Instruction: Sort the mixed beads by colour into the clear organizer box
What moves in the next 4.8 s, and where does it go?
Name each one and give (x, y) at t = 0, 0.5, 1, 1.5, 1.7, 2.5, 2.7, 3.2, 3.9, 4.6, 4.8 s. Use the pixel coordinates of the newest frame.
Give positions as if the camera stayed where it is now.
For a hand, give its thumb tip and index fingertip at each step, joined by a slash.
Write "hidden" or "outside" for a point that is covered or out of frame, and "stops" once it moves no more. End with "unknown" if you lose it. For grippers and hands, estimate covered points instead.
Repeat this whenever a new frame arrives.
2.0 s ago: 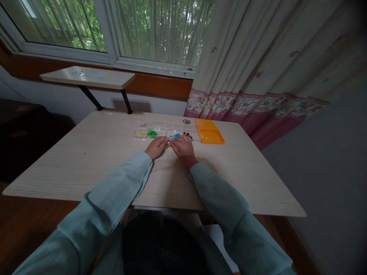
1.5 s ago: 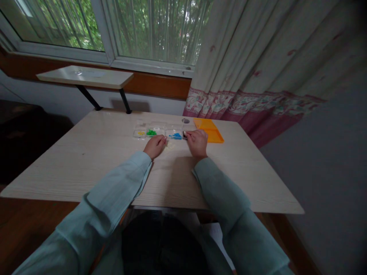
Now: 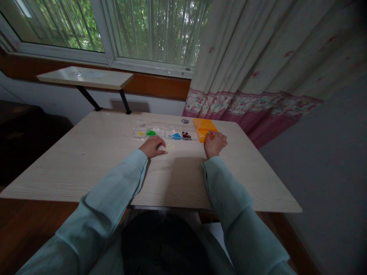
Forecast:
small pale bead: hidden (165, 147) (167, 141) (167, 141) (167, 142) (203, 134) (206, 136) hidden hidden hidden hidden
left hand: (167, 153)/(165, 148) (167, 149)/(163, 149) (167, 140)/(164, 140) (169, 141)/(167, 137) (169, 141)/(168, 137) (166, 147)/(166, 145) (167, 151)/(165, 147) (166, 150)/(165, 149) (167, 137)/(165, 141) (169, 138)/(168, 142) (168, 138)/(169, 143)
right hand: (211, 135)/(210, 132) (205, 133)/(204, 131) (171, 145)/(169, 141) (169, 144)/(168, 142) (169, 144)/(168, 143) (202, 133)/(202, 133) (209, 134)/(209, 135) (210, 135)/(210, 135) (171, 143)/(169, 138) (171, 142)/(169, 141) (174, 140)/(173, 139)

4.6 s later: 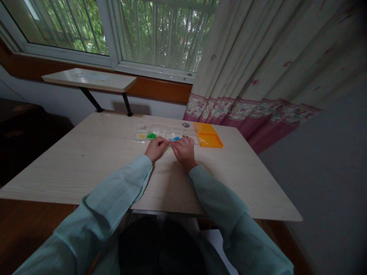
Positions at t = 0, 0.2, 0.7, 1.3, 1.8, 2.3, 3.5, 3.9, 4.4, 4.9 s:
small pale bead: (170, 142) (173, 142) (203, 139) (206, 141) hidden hidden hidden hidden hidden hidden
small pale bead: hidden hidden hidden hidden (168, 143) (170, 142) (207, 141) hidden hidden hidden
left hand: (169, 141)/(168, 145) (169, 141)/(169, 146) (167, 146)/(166, 145) (168, 151)/(167, 150) (167, 142)/(165, 144) (168, 142)/(168, 145) (169, 149)/(167, 148) (168, 147)/(166, 149) (167, 142)/(166, 145) (170, 143)/(166, 139)
right hand: (172, 145)/(170, 144) (175, 143)/(173, 142) (207, 138)/(207, 137) (209, 140)/(208, 138) (181, 142)/(179, 140) (171, 146)/(169, 142) (211, 139)/(211, 140) (213, 138)/(212, 139) (179, 143)/(178, 141) (171, 146)/(169, 143)

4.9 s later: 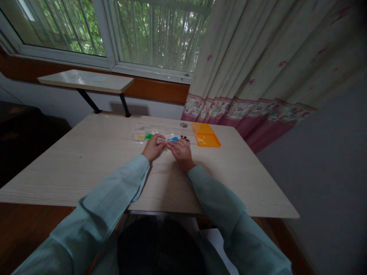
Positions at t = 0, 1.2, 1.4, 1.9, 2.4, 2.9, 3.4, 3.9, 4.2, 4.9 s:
small pale bead: (167, 143) (202, 141) (203, 141) hidden hidden hidden hidden hidden hidden hidden
small pale bead: hidden hidden hidden hidden hidden (166, 142) (167, 143) (169, 143) (201, 138) (205, 140)
left hand: (168, 143)/(164, 139) (161, 143)/(163, 141) (161, 143)/(164, 141) (167, 153)/(167, 150) (168, 152)/(166, 153) (167, 140)/(165, 147) (167, 141)/(167, 147) (167, 141)/(167, 147) (164, 141)/(166, 145) (165, 144)/(165, 147)
right hand: (169, 146)/(167, 144) (206, 141)/(206, 141) (206, 141)/(206, 141) (202, 138)/(201, 138) (190, 138)/(189, 138) (171, 146)/(170, 142) (169, 146)/(168, 143) (172, 145)/(171, 144) (202, 137)/(200, 137) (209, 139)/(207, 139)

